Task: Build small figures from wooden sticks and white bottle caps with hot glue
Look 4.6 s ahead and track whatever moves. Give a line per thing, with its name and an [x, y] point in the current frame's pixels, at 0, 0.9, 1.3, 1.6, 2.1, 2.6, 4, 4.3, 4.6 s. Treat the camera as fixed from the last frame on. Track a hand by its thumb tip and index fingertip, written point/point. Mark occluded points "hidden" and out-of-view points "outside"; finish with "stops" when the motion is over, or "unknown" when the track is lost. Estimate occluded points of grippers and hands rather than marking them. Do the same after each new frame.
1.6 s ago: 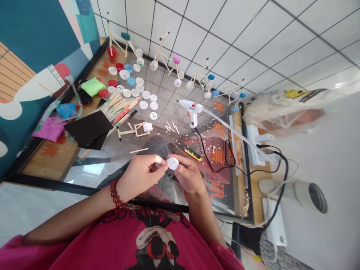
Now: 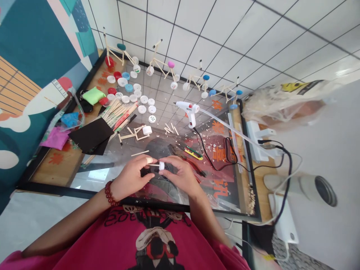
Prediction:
short wooden stick: [153, 165] [153, 162] [153, 161] [153, 161] [153, 159] [159, 144] [181, 93] stops
white hot glue gun: [190, 110] [190, 110] [190, 110] [190, 110] [190, 110] [188, 110] [224, 111] stops
left hand: [153, 173]/[159, 164] [145, 166]/[150, 161] [155, 165]/[158, 165] [159, 166]/[162, 169] [154, 159]/[156, 157] [160, 142]/[164, 138] [190, 93]/[181, 96] [190, 94]/[179, 96] [191, 96]/[180, 96]
right hand: [159, 171]/[159, 162] [160, 172]/[157, 158] [162, 169]/[157, 158] [162, 171]/[161, 160] [159, 171]/[160, 162] [188, 124]/[191, 118] [212, 121]/[210, 111] stops

